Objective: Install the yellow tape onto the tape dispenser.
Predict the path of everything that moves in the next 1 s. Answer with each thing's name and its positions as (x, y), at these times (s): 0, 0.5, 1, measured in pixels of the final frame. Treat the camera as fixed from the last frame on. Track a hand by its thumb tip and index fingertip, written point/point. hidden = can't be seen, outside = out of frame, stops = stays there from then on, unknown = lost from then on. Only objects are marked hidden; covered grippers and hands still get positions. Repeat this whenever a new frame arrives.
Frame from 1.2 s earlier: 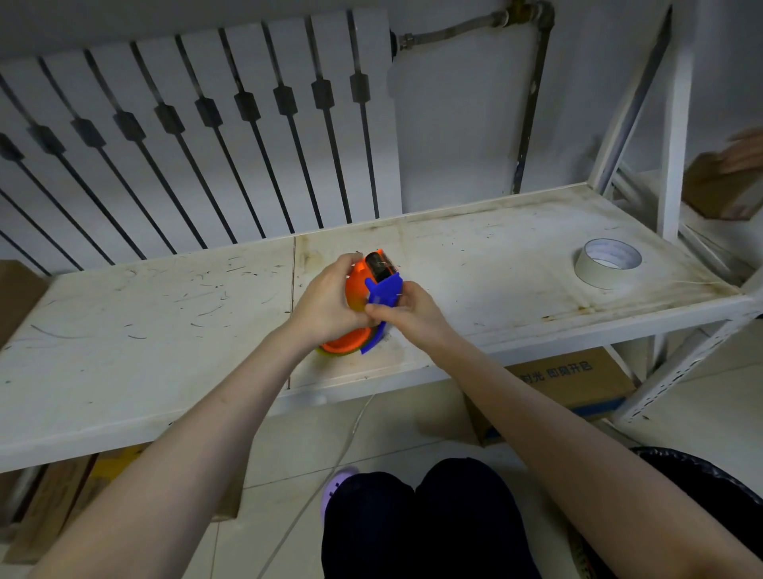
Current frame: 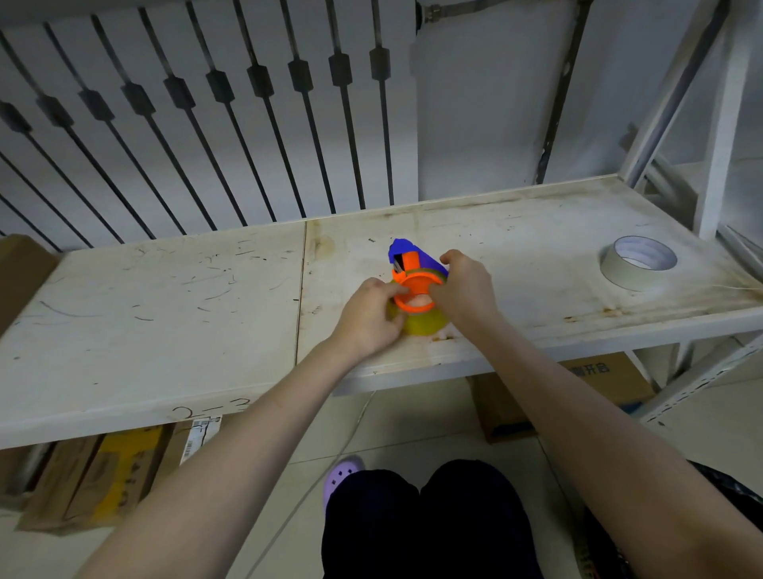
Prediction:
orange and blue tape dispenser: (416, 279) (441, 277) (432, 279)
yellow tape roll: (418, 310) (443, 308) (431, 310)
right hand: (439, 287)/(443, 263) (473, 287)/(466, 277) (460, 285)/(456, 278)

